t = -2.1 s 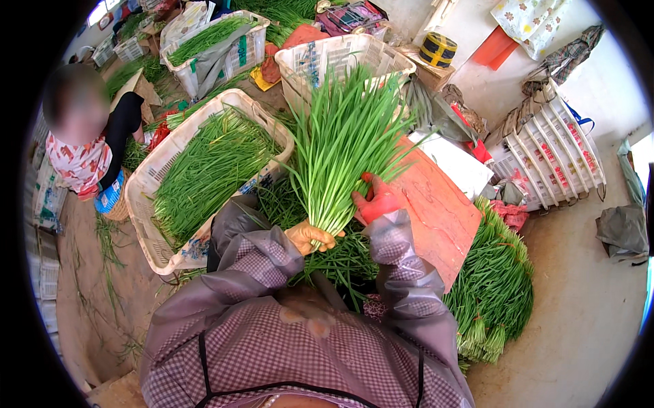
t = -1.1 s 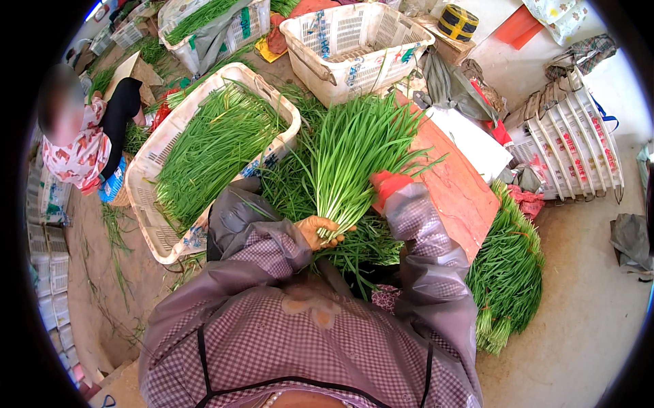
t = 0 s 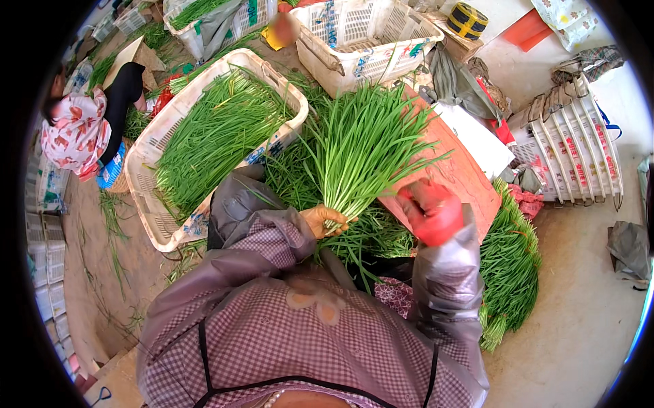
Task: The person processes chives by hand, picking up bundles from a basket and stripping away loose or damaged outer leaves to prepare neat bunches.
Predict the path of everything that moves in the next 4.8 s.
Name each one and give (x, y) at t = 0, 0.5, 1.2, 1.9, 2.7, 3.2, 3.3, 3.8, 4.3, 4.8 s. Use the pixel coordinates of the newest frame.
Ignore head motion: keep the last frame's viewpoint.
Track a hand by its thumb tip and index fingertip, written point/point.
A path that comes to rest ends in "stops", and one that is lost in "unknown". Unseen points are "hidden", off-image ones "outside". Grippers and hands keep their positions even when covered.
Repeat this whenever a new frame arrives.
left hand: (342, 219)/(351, 219) (337, 215)/(342, 216) (339, 223)/(341, 225) (342, 219)/(350, 222) (350, 220)/(357, 218) (343, 234)/(350, 228) (345, 234)/(353, 227) (348, 235)/(359, 225) (345, 228)/(356, 216) (345, 229)/(353, 222)
right hand: (393, 209)/(397, 202) (345, 209)/(358, 188) (343, 210)/(347, 215) (348, 231)/(345, 239) (366, 237)/(366, 226) (350, 216)/(356, 209) (350, 214)/(354, 213) (345, 219)/(345, 224) (361, 280)/(357, 280) (362, 219)/(363, 206)

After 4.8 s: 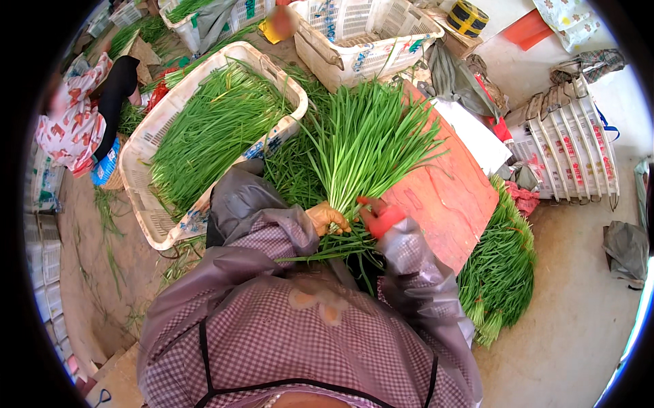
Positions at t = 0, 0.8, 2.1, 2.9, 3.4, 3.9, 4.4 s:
bunch of green chives: (363, 150) (369, 146) (387, 108) (467, 197) (447, 192) (437, 192) (478, 200)
left hand: (345, 226)/(354, 219) (349, 217)/(361, 203) (351, 213)/(361, 191) (371, 213)/(401, 183) (396, 204)/(414, 186) (380, 214)/(383, 212) (336, 255)/(343, 247)
right hand: (363, 216)/(364, 203) (343, 247)/(345, 245) (355, 231)/(369, 171) (438, 205)/(427, 170) (423, 229)/(399, 191) (431, 225)/(405, 178) (475, 220)/(459, 166)

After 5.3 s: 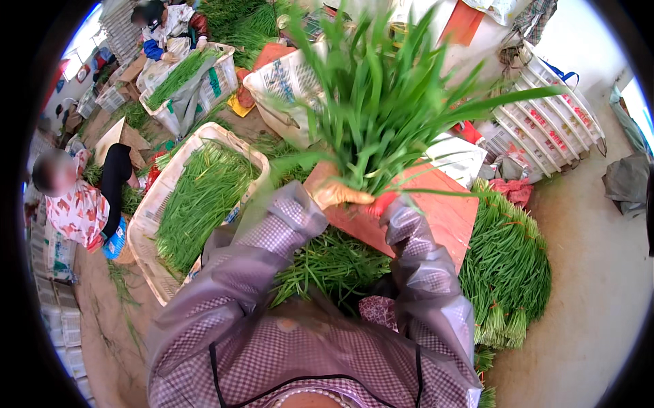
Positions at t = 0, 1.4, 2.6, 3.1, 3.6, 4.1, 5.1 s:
bunch of green chives: (373, 128) (278, 200) (256, 220) (255, 224) (256, 223) (254, 210) (256, 213)
left hand: (371, 204)/(374, 160) (284, 207)/(300, 195) (233, 208)/(265, 203) (238, 208)/(268, 204) (245, 222)/(280, 208) (250, 215)/(281, 197) (270, 234)/(283, 211)
right hand: (355, 189)/(355, 167) (287, 226)/(281, 189) (252, 226)/(251, 206) (252, 214)/(252, 208) (275, 146)/(271, 134) (299, 236)/(304, 196) (257, 161)/(258, 156)

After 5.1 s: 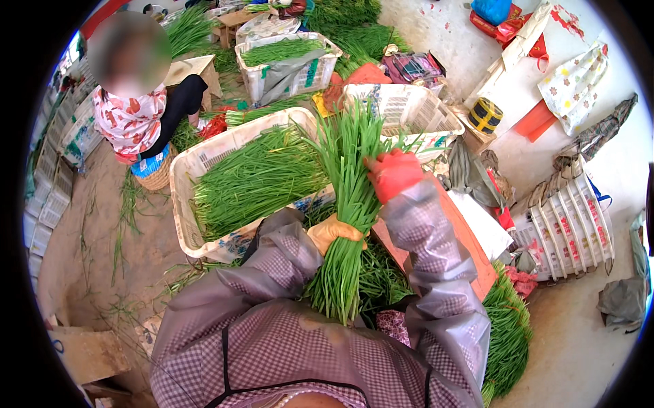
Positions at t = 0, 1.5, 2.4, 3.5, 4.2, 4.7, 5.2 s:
bunch of green chives: (350, 214) (356, 219) (357, 221) (338, 180) (325, 157) (300, 151) (298, 155)
left hand: (360, 237)/(372, 222) (364, 245)/(373, 232) (364, 248)/(373, 234) (340, 152)/(346, 150) (328, 140)/(331, 139) (291, 135)/(304, 114) (289, 146)/(310, 119)
right hand: (376, 174)/(377, 169) (385, 175)/(386, 169) (446, 170)/(441, 172) (370, 262)/(370, 254) (349, 233)/(355, 236) (368, 285)/(369, 279) (353, 221)/(351, 220)

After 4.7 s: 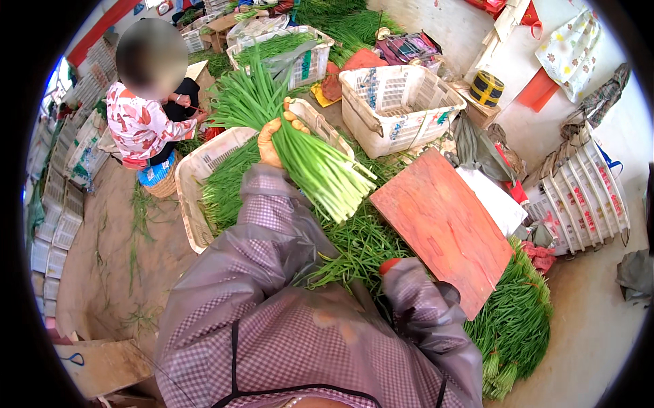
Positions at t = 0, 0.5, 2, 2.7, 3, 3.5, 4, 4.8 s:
bunch of green chives: (289, 138) (287, 141) (274, 147) (273, 150) (272, 152) (264, 153) stops
left hand: (278, 123)/(289, 102) (276, 133)/(295, 105) (263, 139)/(279, 108) (263, 145)/(277, 111) (261, 147)/(276, 113) (254, 148)/(265, 114) (248, 150)/(265, 114) (252, 144)/(269, 108)
right hand: (375, 266)/(376, 260) (346, 199)/(346, 199) (362, 304)/(354, 301) (313, 223)/(325, 216) (314, 215)/(316, 206) (323, 238)/(329, 236) (347, 218)/(343, 213) (379, 233)/(382, 213)

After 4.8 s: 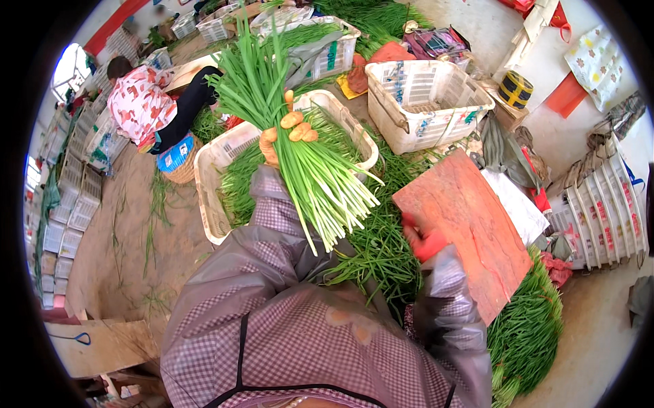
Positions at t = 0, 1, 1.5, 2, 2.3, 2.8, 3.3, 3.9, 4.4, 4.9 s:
bunch of green chives: (286, 141) (500, 197) (533, 218) (551, 239) (545, 255) (507, 251) (507, 244) (507, 244) (507, 244) hidden
left hand: (274, 132)/(294, 95) (505, 189)/(499, 174) (457, 206)/(464, 215) (453, 237)/(447, 245) (422, 262)/(414, 269) (411, 257)/(408, 258) (409, 250)/(408, 250) (349, 143)/(352, 154) (259, 205)/(258, 200) (321, 189)/(323, 164)
right hand: (403, 235)/(408, 214) (496, 197)/(483, 174) (533, 223)/(524, 191) (556, 247)/(549, 217) (549, 258)/(540, 241) (502, 249)/(514, 251) (514, 251)/(519, 251) (491, 216)/(497, 205) (348, 178)/(347, 162) (351, 180)/(345, 174)

